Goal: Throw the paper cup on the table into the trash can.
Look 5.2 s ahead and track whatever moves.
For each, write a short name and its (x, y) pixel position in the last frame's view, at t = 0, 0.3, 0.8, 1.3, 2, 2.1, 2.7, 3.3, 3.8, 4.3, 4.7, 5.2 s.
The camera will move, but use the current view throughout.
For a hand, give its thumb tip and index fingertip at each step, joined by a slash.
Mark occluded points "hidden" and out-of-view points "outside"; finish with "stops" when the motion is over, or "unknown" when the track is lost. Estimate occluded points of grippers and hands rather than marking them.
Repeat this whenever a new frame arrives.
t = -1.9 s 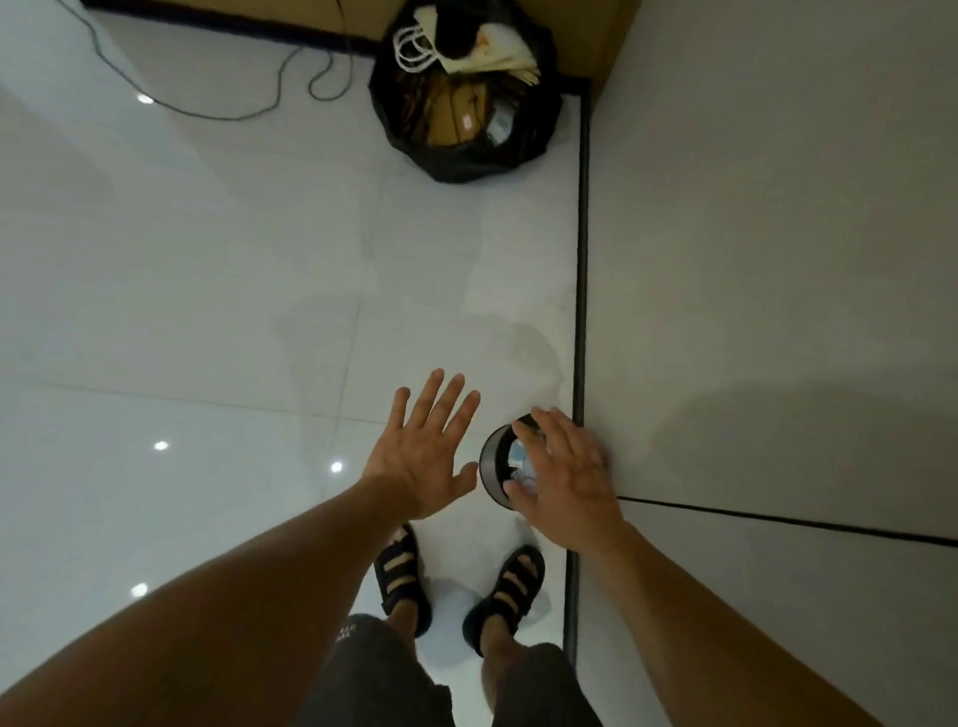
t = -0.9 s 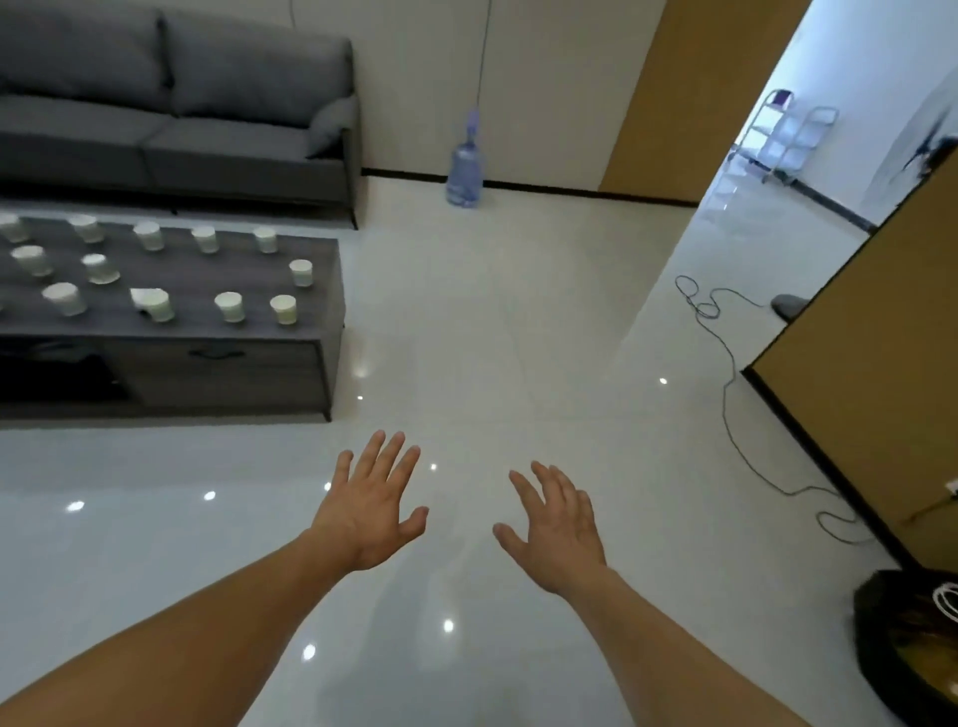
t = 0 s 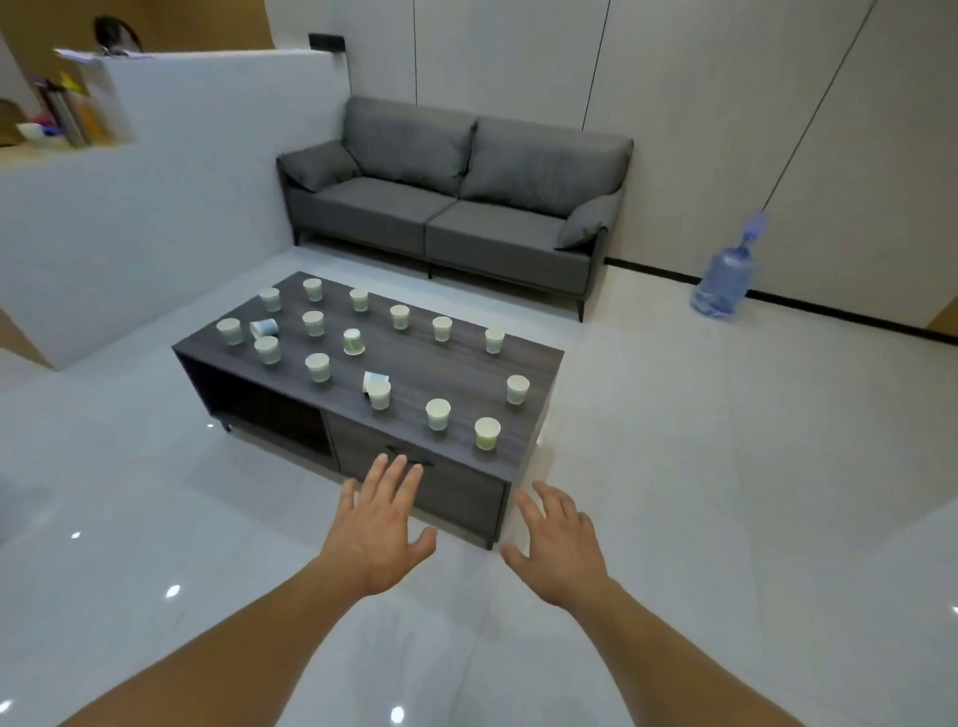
white and blue paper cup: (486, 433) (486, 433) (486, 433) (483, 431) (413, 440) (401, 444) (405, 389) (488, 380) (663, 726) outside hidden hidden
white and blue paper cup: (437, 414) (437, 414) (437, 414) (437, 414) (437, 414) (437, 414) (450, 393) (541, 425) outside hidden hidden hidden
left hand: (434, 522)/(415, 460) (442, 462)/(426, 416) (427, 386)/(418, 355) (443, 423)/(429, 401) (418, 432)/(409, 417) (407, 437)/(396, 423) (413, 389)/(401, 364) (483, 383)/(506, 352) outside/(735, 707) unknown
right hand: (505, 537)/(519, 484) (496, 473)/(508, 433) (471, 403)/(483, 377) (477, 426)/(481, 403) (413, 407)/(419, 399) (419, 406)/(424, 381) (448, 392)/(448, 378) (531, 416)/(563, 407) outside unknown

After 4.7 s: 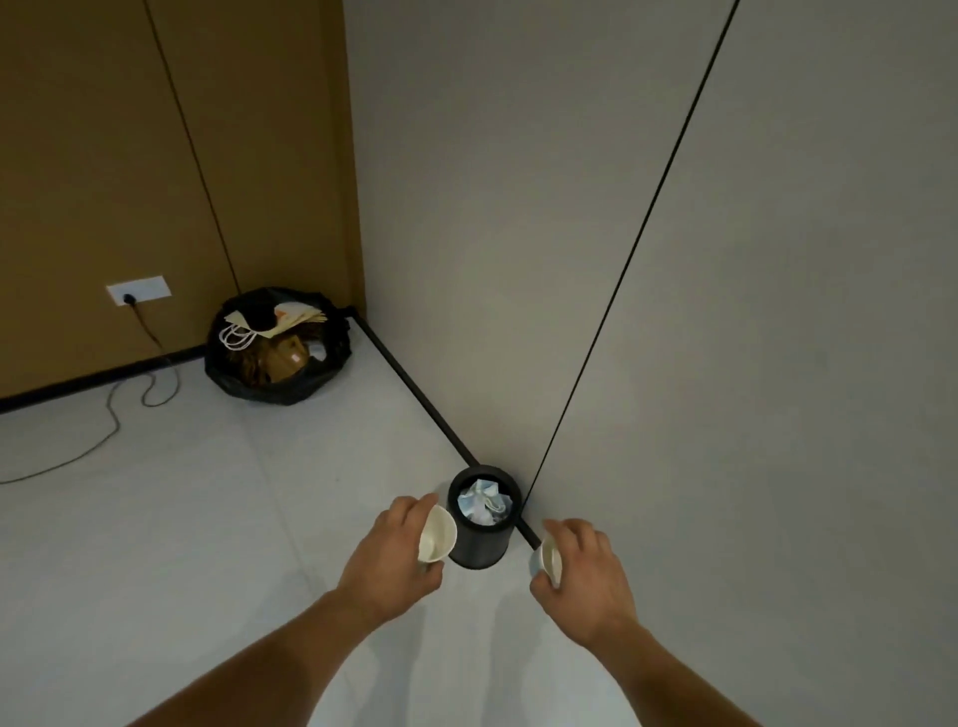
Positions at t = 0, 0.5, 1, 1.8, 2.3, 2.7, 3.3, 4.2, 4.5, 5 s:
white and blue paper cup: (436, 534) (483, 444) (486, 480) (479, 502) (479, 502) (479, 502) hidden hidden hidden hidden
white and blue paper cup: (549, 559) (540, 457) (505, 475) (493, 474) (493, 474) (493, 474) hidden hidden hidden hidden
left hand: (445, 560)/(433, 489) (493, 462)/(476, 421) (491, 489)/(478, 469) (486, 515)/(470, 495) (481, 516)/(459, 493) (447, 469)/(419, 445) (386, 579)/(308, 600) unknown
right hand: (541, 569)/(545, 518) (532, 463)/(535, 436) (502, 483)/(503, 465) (494, 513)/(496, 489) (501, 506)/(506, 483) (472, 466)/(475, 442) (423, 528)/(386, 494) unknown

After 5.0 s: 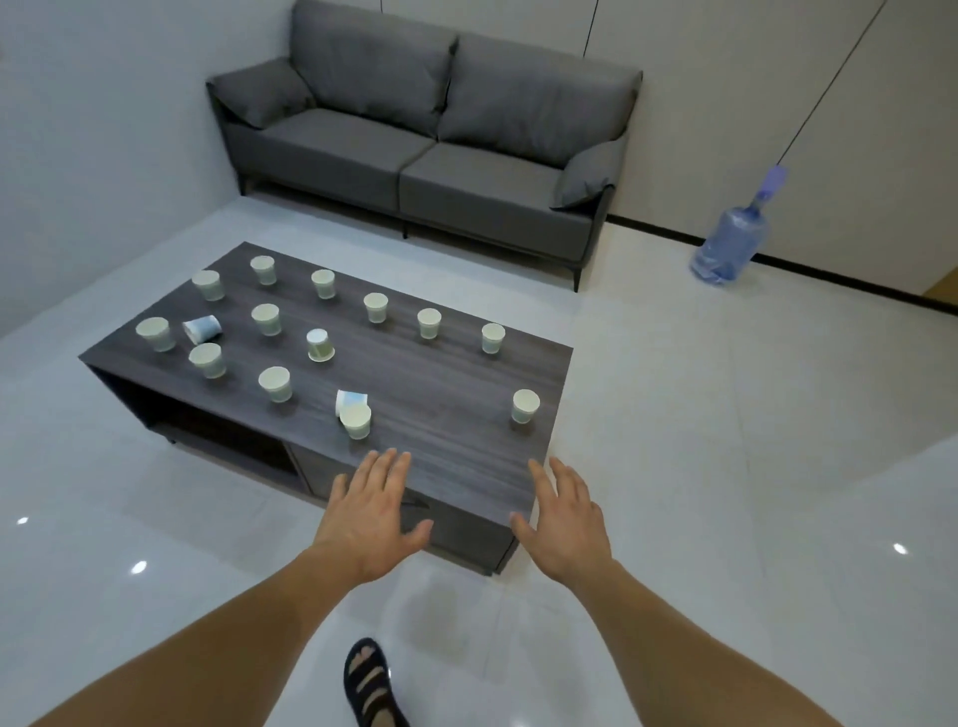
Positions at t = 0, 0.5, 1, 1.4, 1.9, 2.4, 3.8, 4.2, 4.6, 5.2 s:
white and blue paper cup: (524, 406) (524, 406) (518, 403) (470, 397) (327, 409) (280, 420) (582, 552) outside hidden hidden
white and blue paper cup: (356, 421) (356, 421) (356, 421) (356, 421) (356, 421) (360, 413) outside hidden hidden hidden
left hand: (431, 515)/(402, 446) (429, 404)/(414, 357) (460, 396)/(447, 367) (464, 402)/(452, 371) (338, 415)/(322, 380) (285, 427)/(274, 396) (542, 570)/(627, 529) outside unknown
right hand: (510, 507)/(535, 458) (503, 411)/(520, 376) (510, 405)/(515, 382) (466, 391)/(476, 374) (352, 399)/(375, 377) (347, 420)/(372, 401) (550, 704)/outside unknown

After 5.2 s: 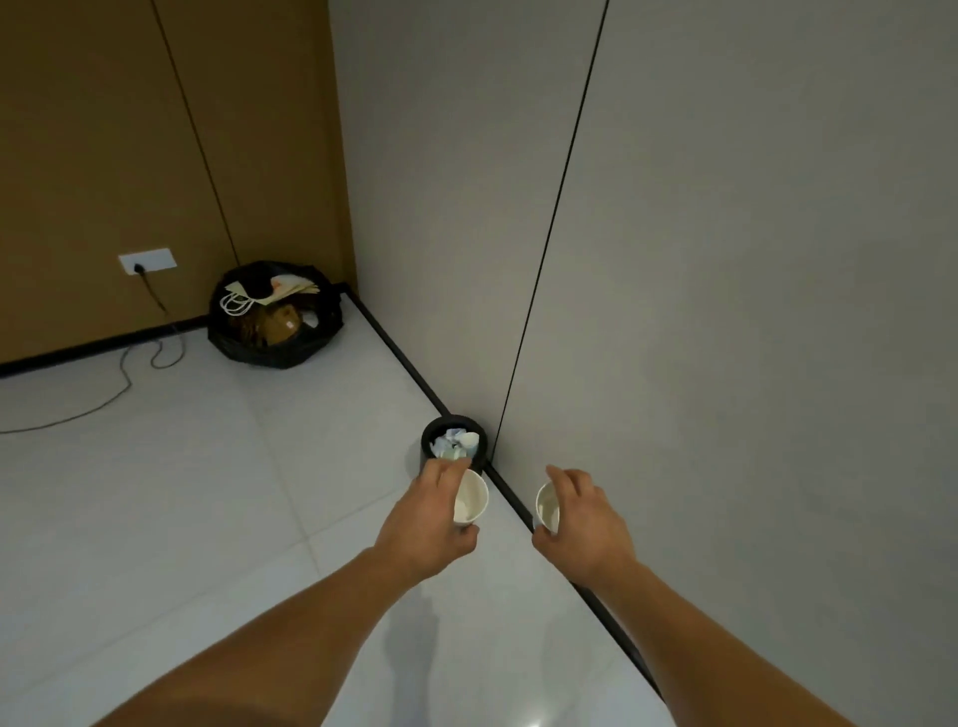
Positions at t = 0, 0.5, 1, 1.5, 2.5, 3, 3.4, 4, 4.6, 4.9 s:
white and blue paper cup: (469, 496) (490, 401) (473, 417) (469, 450) (446, 447) (446, 447) (446, 447) hidden hidden hidden
white and blue paper cup: (548, 507) (541, 379) (489, 372) (468, 400) (456, 401) (456, 401) (456, 401) (456, 401) hidden hidden
left hand: (480, 524)/(465, 454) (503, 417)/(486, 375) (482, 421)/(467, 397) (474, 453)/(461, 437) (456, 446)/(444, 430) (456, 455)/(442, 437) (448, 438)/(428, 421) (382, 370)/(343, 362) (312, 586)/(212, 652) outside
right hand: (536, 524)/(551, 466) (531, 406)/(536, 373) (486, 401)/(490, 376) (466, 423)/(471, 402) (460, 449)/(464, 431) (462, 453)/(467, 434) (462, 437)/(468, 421) (421, 376)/(414, 352) (317, 510)/(251, 479) outside

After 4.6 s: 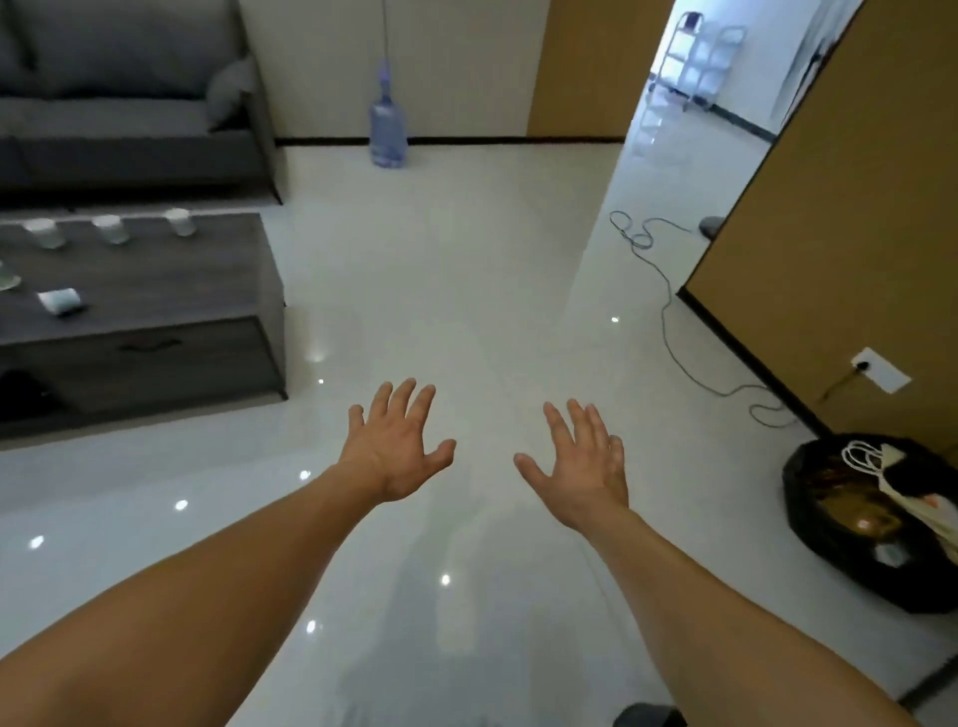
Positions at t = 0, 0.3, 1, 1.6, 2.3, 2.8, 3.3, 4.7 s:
white and blue paper cup: (180, 222) (180, 222) (180, 222) (180, 222) (180, 222) (180, 219) (131, 231) outside
white and blue paper cup: (60, 301) (60, 301) (60, 301) (60, 301) (60, 301) (60, 301) hidden (38, 215)
left hand: (452, 436)/(428, 379) (135, 404)/(95, 352) outside outside (19, 177)/(2, 162) (118, 207)/(106, 198) (117, 220)/(101, 208) outside
right hand: (521, 449)/(553, 399) (244, 403)/(282, 348) (108, 270)/(133, 237) (60, 205)/(79, 178) (93, 186)/(107, 169) (167, 216)/(172, 202) (116, 218)/(127, 211) (30, 225)/(34, 200)

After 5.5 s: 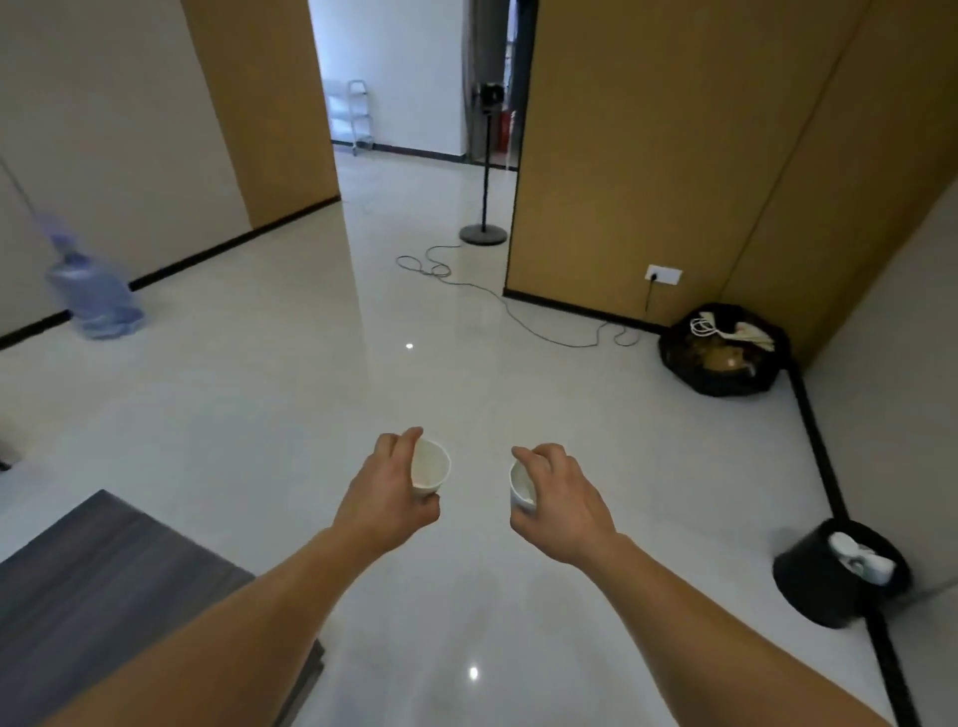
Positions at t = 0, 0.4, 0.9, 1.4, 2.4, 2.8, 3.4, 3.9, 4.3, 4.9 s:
white and blue paper cup: (428, 466) (613, 433) (809, 423) (955, 449) (873, 539) (853, 553) (842, 557) (842, 557) (842, 557) hidden
white and blue paper cup: (522, 484) (697, 473) (883, 474) outside (915, 532) (883, 553) (880, 565) (880, 565) (880, 565) hidden
left hand: (440, 494)/(417, 424) (624, 452)/(615, 398) (811, 436)/(826, 385) outside (888, 544)/(880, 517) (869, 554)/(854, 535) (860, 562)/(852, 532) (860, 561)/(850, 528) (878, 488)/(857, 455) (874, 409)/(830, 379)
right hand: (513, 502)/(516, 446) (686, 486)/(700, 441) (861, 478)/(898, 453) outside (903, 537)/(918, 526) (874, 559)/(885, 544) (867, 570)/(883, 557) (876, 569)/(896, 558) (889, 488)/(902, 482) (903, 426)/(890, 405)

